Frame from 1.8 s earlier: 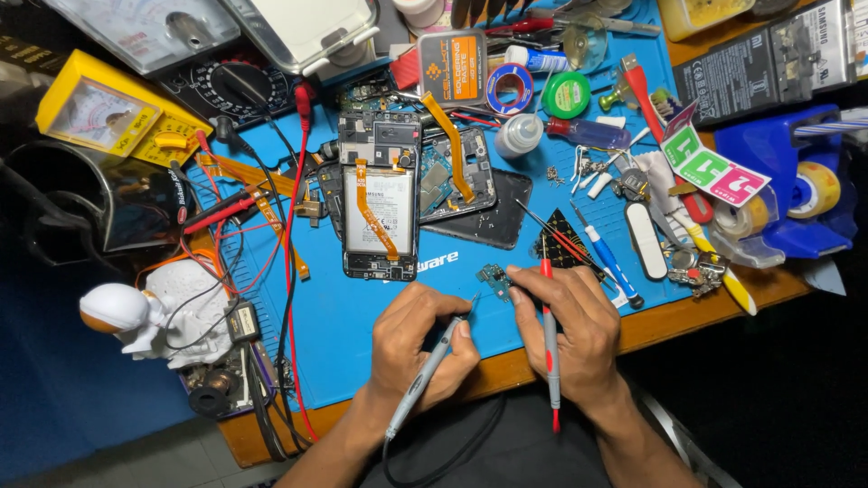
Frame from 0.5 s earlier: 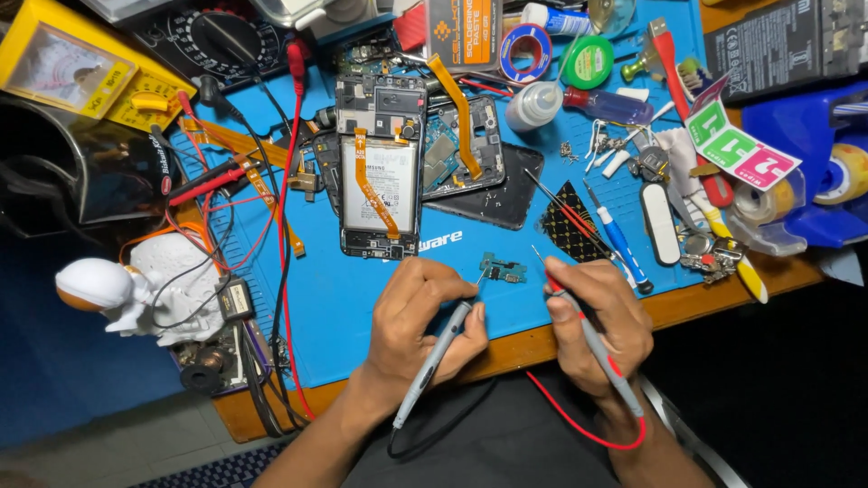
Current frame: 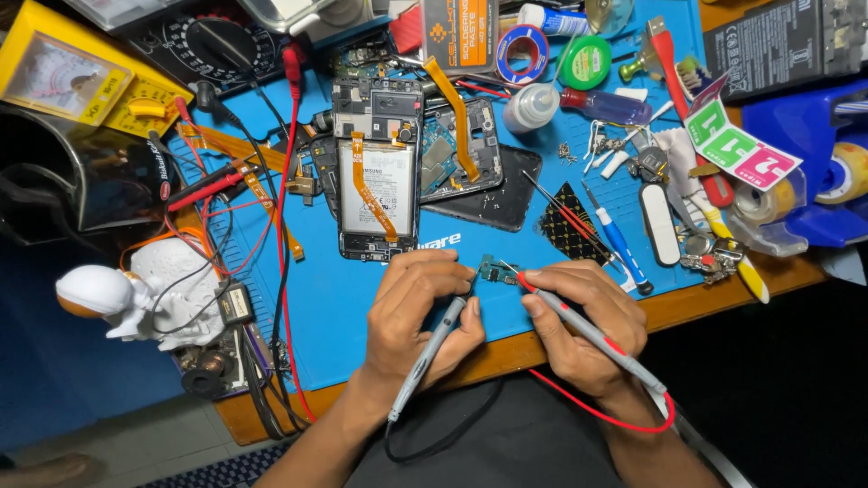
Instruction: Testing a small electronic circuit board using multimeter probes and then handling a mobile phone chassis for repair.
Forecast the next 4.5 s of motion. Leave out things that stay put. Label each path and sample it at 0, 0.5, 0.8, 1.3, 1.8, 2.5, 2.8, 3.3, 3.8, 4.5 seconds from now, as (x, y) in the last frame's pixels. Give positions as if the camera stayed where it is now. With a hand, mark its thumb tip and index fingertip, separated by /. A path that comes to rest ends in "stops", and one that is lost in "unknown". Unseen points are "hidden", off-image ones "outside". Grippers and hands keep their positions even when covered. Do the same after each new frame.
gray and red probe with red lead: (591, 332) (579, 349) (573, 365) (590, 361) (597, 373) (592, 371) (566, 361) stops
right hand: (521, 290)/(528, 277) (511, 306)/(513, 296) (505, 316)/(506, 305) (530, 307)/(531, 295) (539, 312)/(537, 309) (529, 312)/(526, 308) (506, 306)/(504, 299) stops

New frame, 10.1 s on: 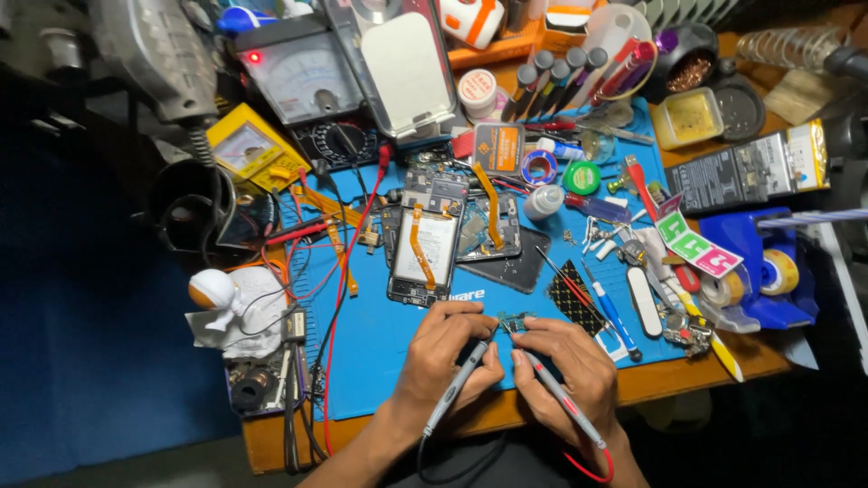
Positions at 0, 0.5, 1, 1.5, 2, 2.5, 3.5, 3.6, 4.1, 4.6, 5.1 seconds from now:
gray probe with black lead: (457, 385) (457, 385) (455, 386) (456, 386) (455, 386) (455, 385) (456, 386) (456, 385) (456, 385) (456, 386) (337, 268)
left hand: (492, 343)/(484, 342) (490, 344)/(487, 338) (490, 346)/(487, 337) (491, 345)/(486, 337) (490, 346)/(489, 336) (489, 345)/(489, 337) (492, 343)/(487, 342) (494, 344)/(487, 341) (493, 344)/(490, 337) (493, 343)/(487, 341) (334, 199)/(284, 161)

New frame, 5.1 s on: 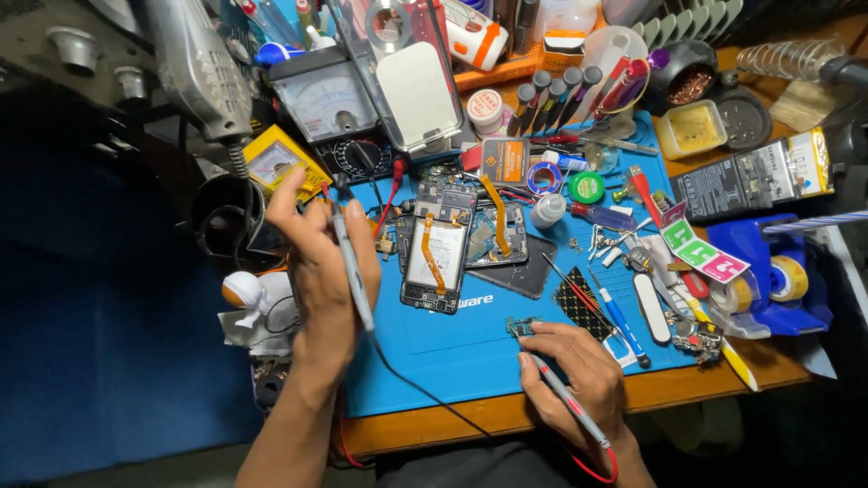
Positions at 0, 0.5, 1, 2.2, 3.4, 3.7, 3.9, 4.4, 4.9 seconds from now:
gray probe with black lead: (353, 268) (359, 195) (411, 335) (457, 377) stops
left hand: (351, 207)/(308, 173) (353, 152)/(324, 97) (439, 273)/(426, 251) (507, 347)/(505, 334) stops

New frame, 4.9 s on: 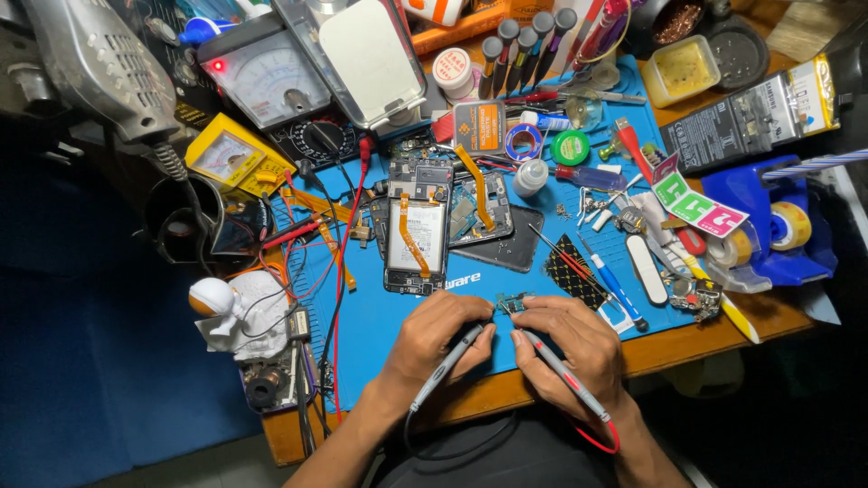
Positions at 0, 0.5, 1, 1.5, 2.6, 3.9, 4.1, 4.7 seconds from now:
gray probe with black lead: (448, 365) (447, 366) (447, 366) (446, 366) (305, 210) (449, 369) stops
left hand: (496, 329)/(491, 316) (492, 326)/(489, 315) (494, 328)/(491, 317) (496, 329)/(490, 318) (297, 144)/(256, 105) (498, 331)/(488, 312) (501, 334)/(491, 321) (500, 333)/(490, 319)

